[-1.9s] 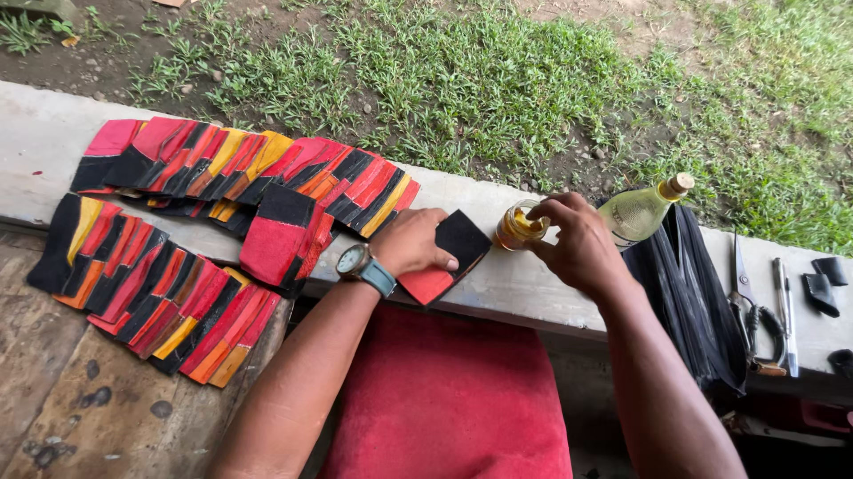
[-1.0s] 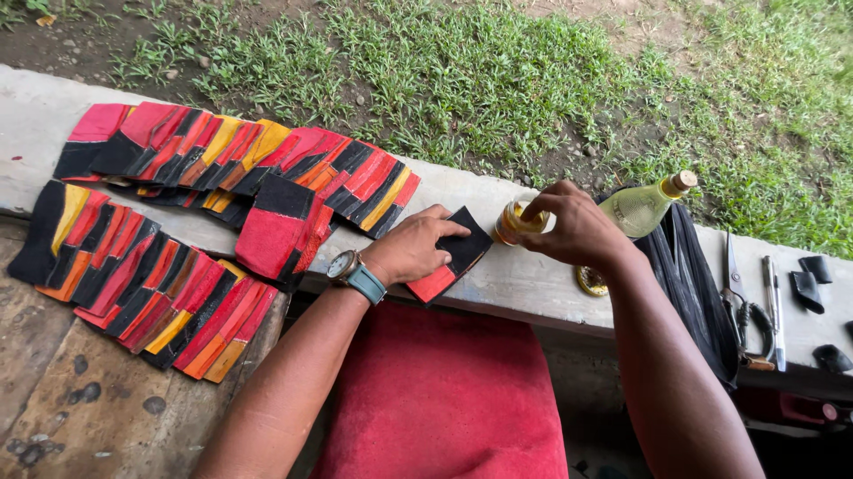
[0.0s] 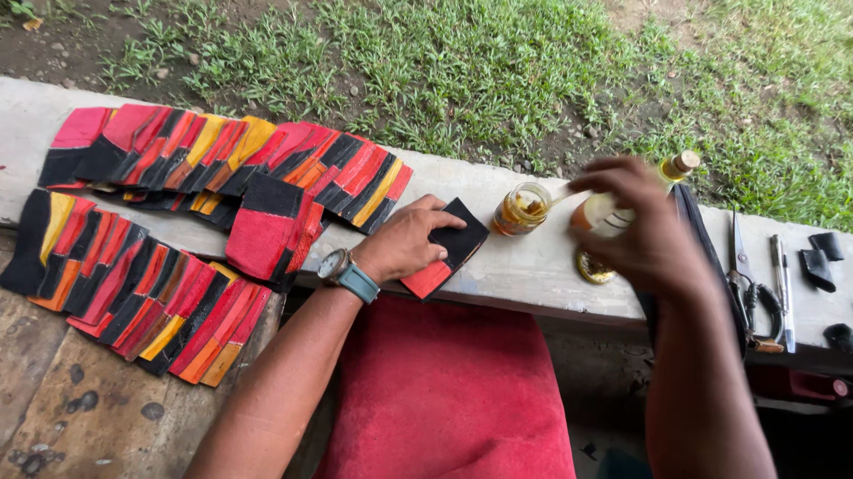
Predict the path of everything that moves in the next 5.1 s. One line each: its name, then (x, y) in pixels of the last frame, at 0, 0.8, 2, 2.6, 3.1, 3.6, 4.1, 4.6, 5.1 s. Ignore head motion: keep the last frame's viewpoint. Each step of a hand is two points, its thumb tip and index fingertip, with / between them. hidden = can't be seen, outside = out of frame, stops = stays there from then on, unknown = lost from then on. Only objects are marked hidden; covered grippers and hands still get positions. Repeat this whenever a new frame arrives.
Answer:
black and coral-red leather piece: (441, 249) (443, 251) (443, 248) (441, 248) (440, 249) (445, 247) (446, 247) (233, 221) (265, 219)
left hand: (442, 256)/(463, 224) (444, 257)/(465, 223) (448, 250)/(467, 216) (445, 255)/(463, 219) (446, 255)/(463, 220) (446, 252)/(464, 218) (448, 256)/(466, 222) (236, 214)/(235, 166) (269, 212)/(261, 174)
right hand: (575, 237)/(577, 185) (491, 303)/(496, 230) (434, 362)/(412, 313) (489, 310)/(467, 255) (504, 278)/(491, 227) (456, 340)/(446, 273) (442, 372)/(436, 296) (507, 359)/(519, 305) (545, 242)/(544, 206)

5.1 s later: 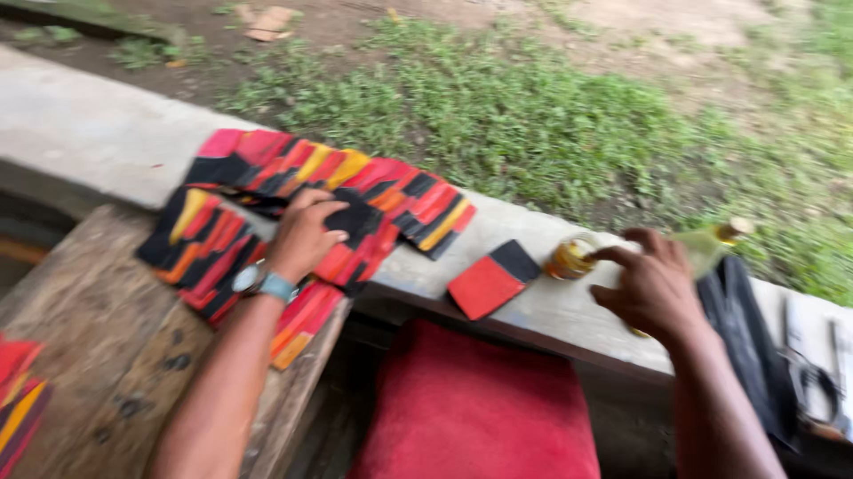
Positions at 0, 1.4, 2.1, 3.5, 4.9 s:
left hand: (346, 234)/(346, 201) (503, 289)/(526, 261) (504, 289)/(525, 259) (508, 289)/(529, 259) (503, 285)/(521, 255)
right hand: (595, 291)/(596, 257) (664, 269)/(672, 206) (547, 332)/(554, 263) (497, 375)/(485, 326) (613, 326)/(610, 261)

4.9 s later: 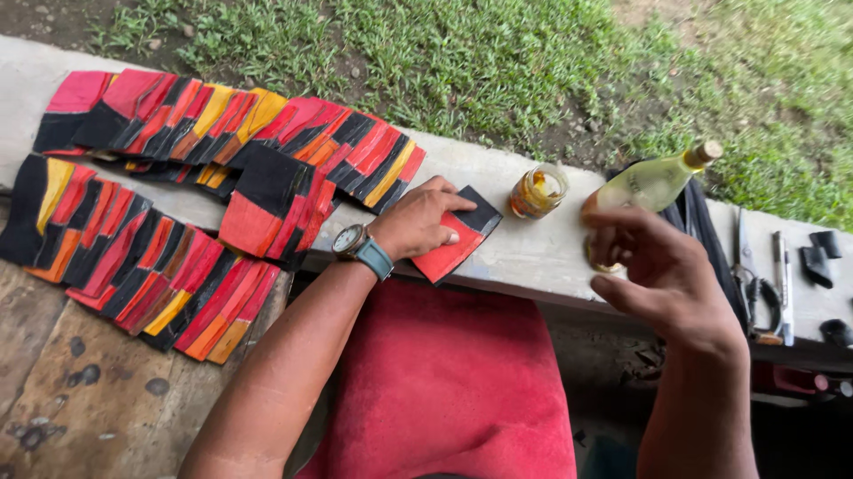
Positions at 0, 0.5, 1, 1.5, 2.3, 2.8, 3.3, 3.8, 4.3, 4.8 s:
red leather piece with black end: (453, 236) (450, 237) (454, 233) (321, 154) (252, 197) (245, 199) stops
left hand: (452, 240)/(470, 206) (450, 242)/(469, 208) (454, 242)/(470, 207) (293, 145)/(296, 109) (309, 191)/(295, 166) (450, 233)/(437, 209) (450, 236)/(465, 209) stops
right hand: (567, 280)/(563, 209) (474, 338)/(472, 250) (438, 367)/(420, 308) (549, 229)/(556, 196) (537, 222)/(549, 202) (523, 217)/(539, 192) (541, 221)/(548, 183) (504, 293)/(508, 212) (483, 306)/(489, 232) (477, 330)/(465, 261)

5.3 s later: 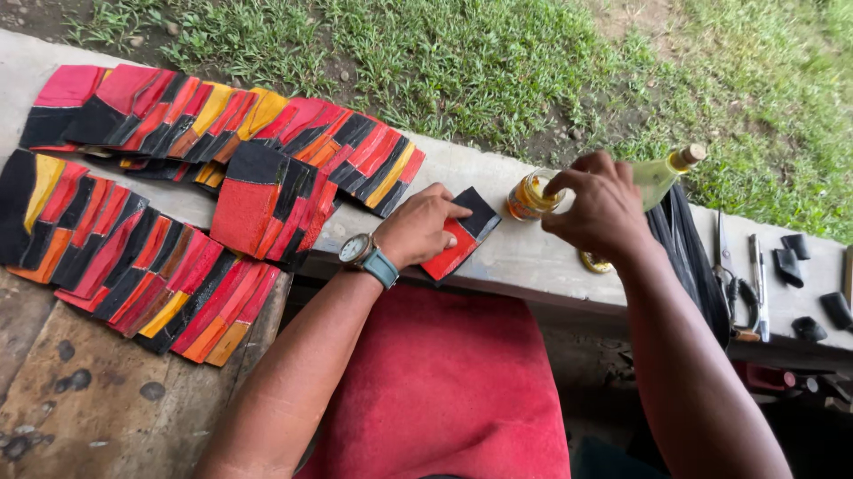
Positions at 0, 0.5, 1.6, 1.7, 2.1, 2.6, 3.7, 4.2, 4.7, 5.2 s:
red leather piece with black end: (457, 234) (455, 233) (451, 233) (452, 231) (452, 231) (456, 230) (453, 233) (252, 133) (236, 188) (227, 196)
left hand: (451, 241)/(469, 212) (451, 242)/(466, 212) (447, 240)/(463, 211) (446, 241)/(462, 212) (447, 239)/(465, 210) (448, 239)/(464, 211) (448, 237)/(464, 210) (242, 142)/(234, 88) (211, 186)/(203, 146) (464, 279)/(439, 202)
right hand: (549, 230)/(554, 199) (538, 222)/(540, 195) (477, 328)/(459, 256) (476, 315)/(480, 233) (461, 343)/(463, 248) (450, 340)/(426, 295) (473, 329)/(461, 293) (562, 308)/(569, 272) (534, 287)/(542, 250) (525, 223)/(531, 190)

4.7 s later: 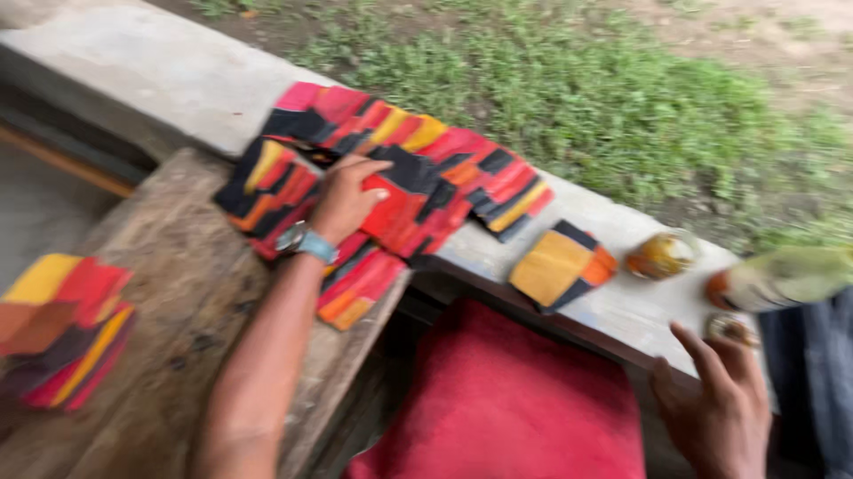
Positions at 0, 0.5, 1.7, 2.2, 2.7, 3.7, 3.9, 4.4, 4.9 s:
yellow leather piece with black end: (552, 263) (563, 264) (572, 277) (573, 280) (567, 282) (576, 279) stops
left hand: (376, 192)/(380, 160) (577, 326)/(567, 245) (574, 287)/(591, 247) (572, 292)/(590, 267) (565, 292)/(589, 263) (573, 285)/(593, 263) stops
right hand: (658, 356)/(676, 319) (659, 286)/(674, 253) (659, 292)/(668, 275) (669, 289)/(677, 255) (624, 364)/(643, 277) (565, 381)/(591, 294) (555, 378)/(586, 303) (611, 356)/(621, 292) (568, 372)/(576, 313)

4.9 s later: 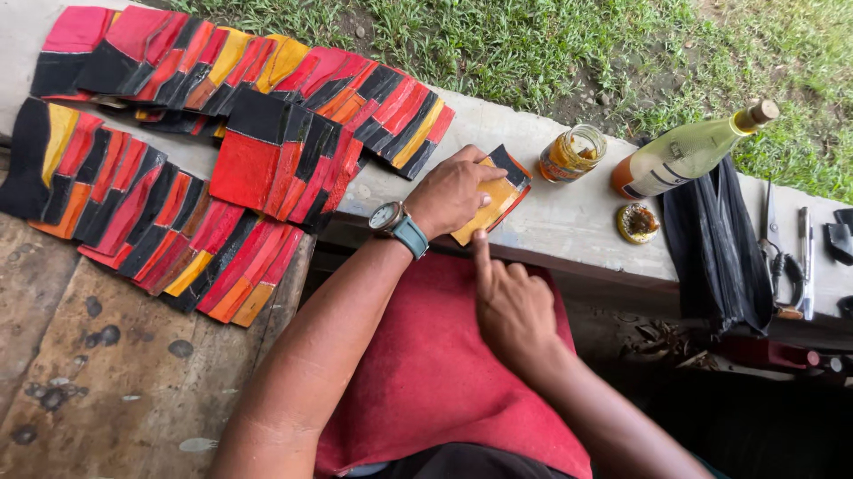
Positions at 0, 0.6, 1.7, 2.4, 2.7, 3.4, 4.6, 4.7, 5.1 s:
yellow leather piece with black end: (486, 196) (489, 191) (483, 197) (478, 194) (478, 195) (480, 200) (233, 142) stops
orange and black leather piece: hidden hidden hidden hidden hidden hidden (469, 177) (474, 181) (495, 185)
left hand: (486, 202)/(502, 174) (490, 201)/(505, 172) (481, 201)/(497, 171) (475, 202)/(489, 171) (473, 204)/(489, 171) (472, 206)/(491, 175) (393, 164)/(369, 103) (479, 229)/(464, 138) (505, 210)/(481, 161)
right hand: (490, 288)/(488, 229) (475, 310)/(474, 239) (576, 202)/(577, 154) (492, 300)/(496, 211) (476, 316)/(472, 230) (478, 302)/(466, 247) (615, 223)/(637, 173) (581, 201)/(599, 150) (560, 183)/(565, 151)

